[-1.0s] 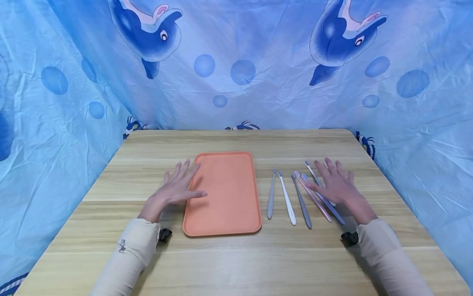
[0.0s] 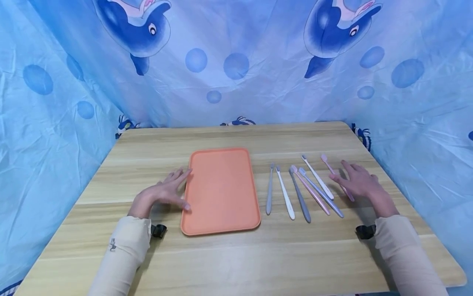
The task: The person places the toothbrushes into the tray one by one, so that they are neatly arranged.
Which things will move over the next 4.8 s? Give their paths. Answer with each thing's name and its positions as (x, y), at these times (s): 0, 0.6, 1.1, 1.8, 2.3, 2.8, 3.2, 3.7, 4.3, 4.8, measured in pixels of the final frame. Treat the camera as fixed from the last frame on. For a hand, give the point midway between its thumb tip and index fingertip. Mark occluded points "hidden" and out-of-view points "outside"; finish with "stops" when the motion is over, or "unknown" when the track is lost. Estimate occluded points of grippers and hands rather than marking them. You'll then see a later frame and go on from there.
pink toothbrush: (336, 177) (336, 177) (336, 176) (338, 176) (339, 176) (338, 171) (325, 159) (305, 153) (278, 154) (256, 159)
right hand: (336, 168) (338, 175) (338, 179) (339, 181) (339, 181) (336, 176) (321, 164) (301, 157) (273, 159) (249, 163)

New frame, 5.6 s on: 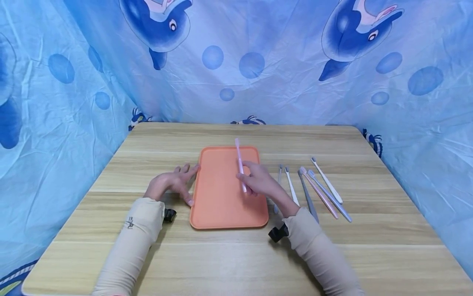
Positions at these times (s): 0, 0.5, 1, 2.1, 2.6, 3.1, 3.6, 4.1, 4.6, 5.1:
pink toothbrush: (241, 165) (225, 173) (215, 178) (209, 181) stops
right hand: (233, 169) (216, 179) (205, 185) (198, 193) (198, 190) (197, 191) (197, 190) (196, 191) (201, 178) (210, 173)

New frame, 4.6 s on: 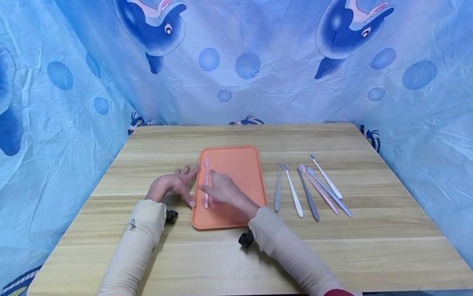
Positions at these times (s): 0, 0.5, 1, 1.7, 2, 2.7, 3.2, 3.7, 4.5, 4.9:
right hand: (200, 179) (209, 174) (222, 169) (246, 159) (258, 156) (279, 153) (291, 153) (306, 154) (321, 159) (325, 162)

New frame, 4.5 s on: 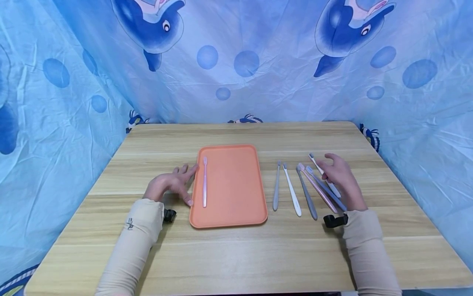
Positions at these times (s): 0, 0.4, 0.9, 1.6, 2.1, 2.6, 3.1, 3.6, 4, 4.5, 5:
right hand: (319, 158) (324, 161) (327, 168) (330, 175) (329, 177) stops

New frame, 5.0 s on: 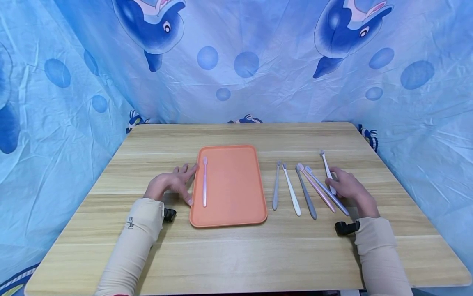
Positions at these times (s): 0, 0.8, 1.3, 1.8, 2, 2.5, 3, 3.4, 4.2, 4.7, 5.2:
white toothbrush: (328, 173) (327, 169) (325, 167) (318, 162) (317, 160) (308, 157) (299, 154) (291, 152) (272, 153) (260, 154) (249, 157)
right hand: (325, 176) (324, 172) (322, 168) (315, 164) (313, 161) (305, 158) (295, 156) (286, 154) (266, 154) (254, 155) (242, 158)

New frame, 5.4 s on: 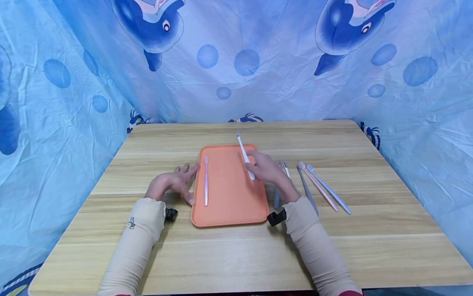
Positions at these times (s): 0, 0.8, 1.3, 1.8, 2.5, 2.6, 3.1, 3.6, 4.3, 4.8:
white toothbrush: (245, 157) (233, 162) (226, 166) (221, 170) (217, 173) (217, 174) (214, 176) stops
right hand: (239, 159) (227, 164) (220, 168) (216, 171) (212, 177) (211, 178) (208, 184) stops

